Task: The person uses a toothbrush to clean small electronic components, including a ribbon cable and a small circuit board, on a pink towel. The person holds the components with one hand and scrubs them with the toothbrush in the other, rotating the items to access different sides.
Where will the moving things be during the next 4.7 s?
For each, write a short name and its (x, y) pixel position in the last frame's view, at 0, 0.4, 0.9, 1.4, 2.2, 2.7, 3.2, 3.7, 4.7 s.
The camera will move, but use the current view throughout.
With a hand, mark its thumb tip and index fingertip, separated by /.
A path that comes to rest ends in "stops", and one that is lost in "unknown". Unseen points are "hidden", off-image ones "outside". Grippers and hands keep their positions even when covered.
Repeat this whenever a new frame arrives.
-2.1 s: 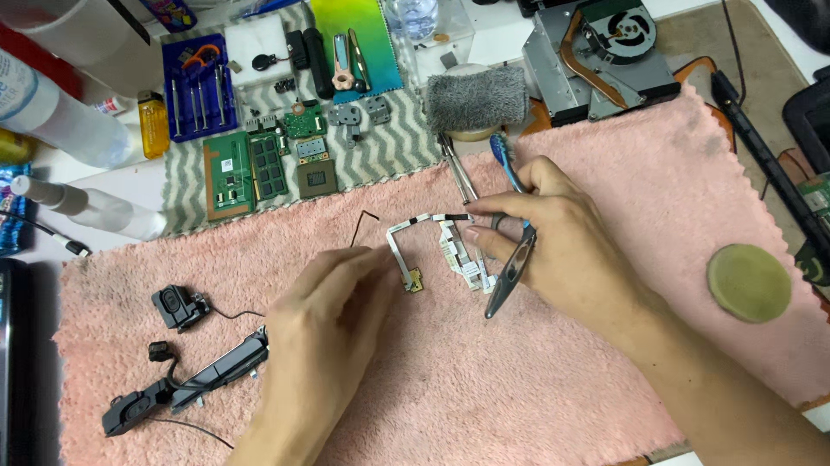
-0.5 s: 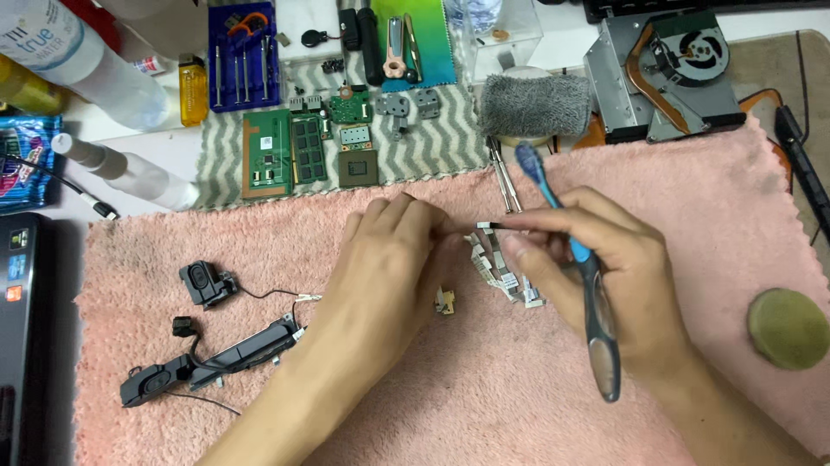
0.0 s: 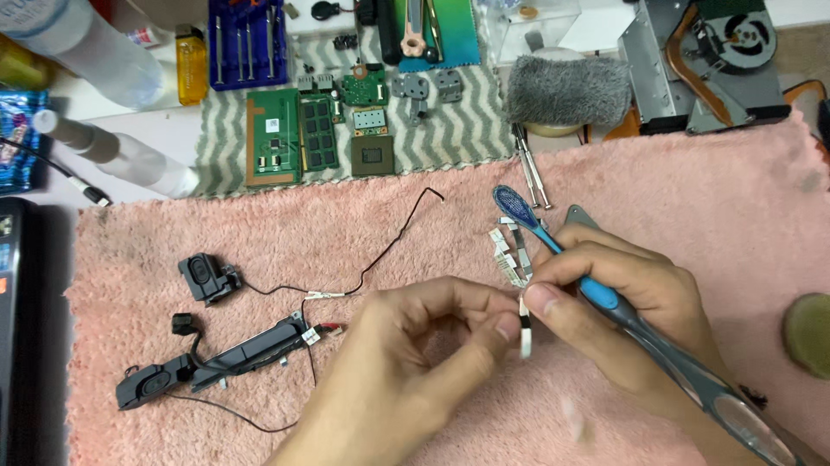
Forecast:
blue and gray toothbrush: (629, 317) (613, 326) (623, 320) (634, 329) (631, 328) (636, 329) (640, 328) (630, 332) (629, 334)
white ribbon cable with small yellow circuit board: (525, 339) (515, 345) (518, 293) (510, 324) (511, 336) (513, 306) (515, 314) (511, 325) (511, 324)
left hand: (511, 324)/(524, 328) (498, 325)/(501, 317) (513, 319)/(514, 299) (499, 315)/(509, 315) (501, 327)/(512, 333) (500, 319)/(505, 310) (510, 334)/(519, 318) (508, 355)/(511, 330) (511, 336)/(509, 333)
right hand: (533, 294)/(539, 306) (521, 304)/(514, 306) (524, 298)/(516, 288) (514, 316)/(517, 304) (521, 328)/(519, 315) (518, 332)/(521, 327) (527, 303)/(531, 308) (524, 314)/(529, 325) (523, 321)/(528, 326)

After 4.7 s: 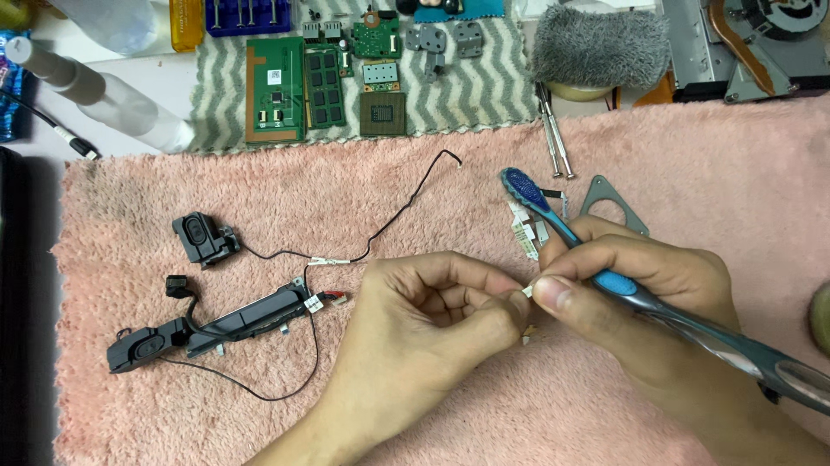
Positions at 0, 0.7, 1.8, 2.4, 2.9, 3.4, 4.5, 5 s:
blue and gray toothbrush: (659, 308) (657, 308) (653, 308) (651, 306) (652, 309) (649, 310) (638, 308) (636, 307)
left hand: (528, 308)/(526, 305) (518, 321)/(524, 296) (525, 305)/(523, 294) (516, 308)/(521, 286) (522, 298)/(521, 287) (520, 298)/(519, 289) (512, 322)/(516, 293) (514, 313)/(517, 298)
right hand: (542, 292)/(546, 299) (543, 287)/(550, 300) (544, 288)/(543, 295) (542, 286)/(538, 295) (539, 284)/(536, 291) (538, 287)/(529, 290) stops

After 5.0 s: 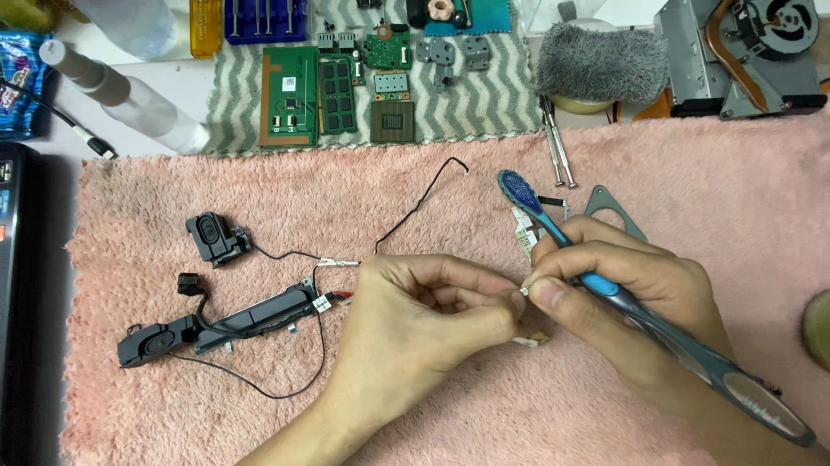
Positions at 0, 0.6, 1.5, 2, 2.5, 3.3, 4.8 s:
blue and gray toothbrush: (638, 312) (647, 302) (657, 312) (643, 292) (658, 284) (619, 298) (629, 231)
white ribbon cable with small yellow circuit board: (523, 298) (529, 279) (539, 308) (490, 271) (485, 250) (468, 209) (502, 183)
white ribbon cable with black band: (564, 208) (564, 208) (564, 208) (564, 208) (564, 208) (564, 208) (570, 242)
left hand: (520, 316)/(522, 301) (521, 309)/(526, 286) (534, 329)/(538, 306) (472, 232)/(491, 229) (445, 215)/(467, 209) (417, 198)/(466, 195) (505, 255)/(493, 226)
right hand: (538, 288)/(533, 294) (547, 271)/(541, 282) (546, 293)/(543, 300) (552, 260)/(528, 232) (562, 264)/(560, 248) (523, 277)/(535, 286) (560, 220)/(565, 195)

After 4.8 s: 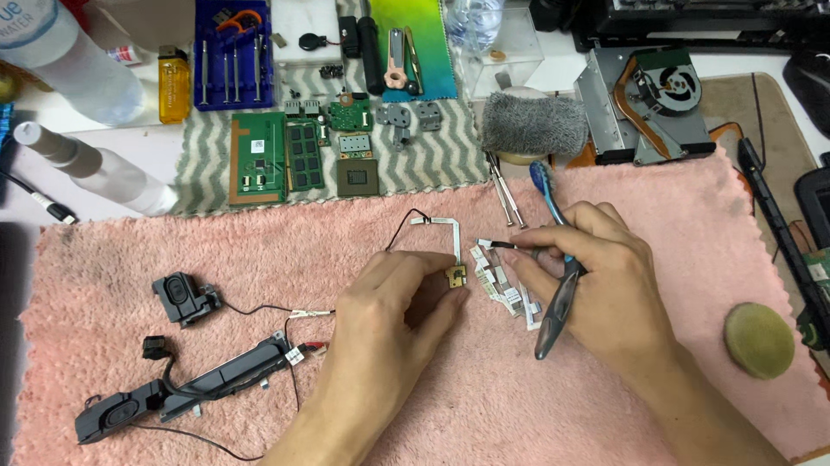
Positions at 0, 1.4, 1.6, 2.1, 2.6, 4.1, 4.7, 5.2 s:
blue and gray toothbrush: (569, 265) (597, 317) (588, 322) (591, 325) (602, 318) (588, 334) (588, 329) (567, 326)
white ribbon cable with black band: (521, 278) (513, 334) (509, 342) (494, 306) (532, 328) (523, 317) (523, 311) (516, 316)
left hand: (465, 295)/(452, 269) (492, 337)/(486, 296) (484, 319)/(483, 308) (485, 320)/(482, 304) (467, 428)/(505, 382) (475, 312)/(477, 301) (504, 335)/(499, 312) (491, 324)/(492, 324)
right hand: (512, 258)/(513, 236) (509, 304)/(500, 325) (503, 308)/(506, 345) (503, 314)/(502, 322) (505, 310)/(521, 263) (504, 327)/(503, 299) (507, 313)/(501, 303) (498, 316)/(497, 312)

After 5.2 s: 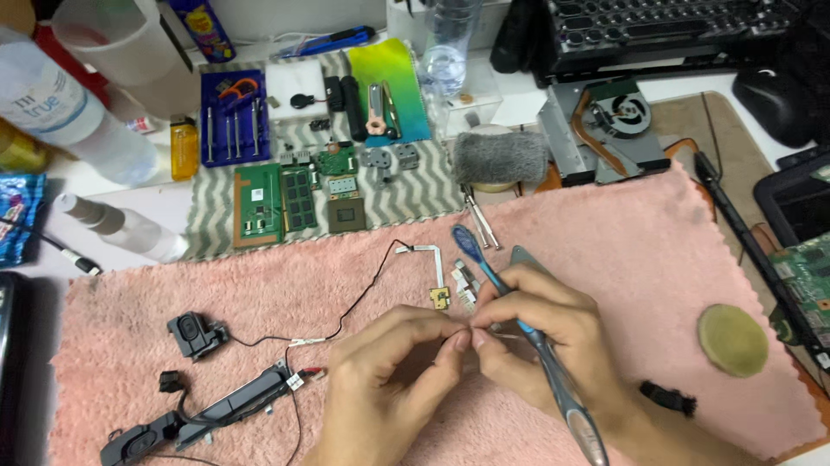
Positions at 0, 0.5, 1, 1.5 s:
left hand: (463, 338)/(465, 338) (471, 340)/(478, 338) (469, 337)/(475, 328) (458, 330)/(464, 318)
right hand: (474, 331)/(473, 328) (485, 326)/(478, 321) (480, 325)/(476, 323) (479, 324)/(463, 313)

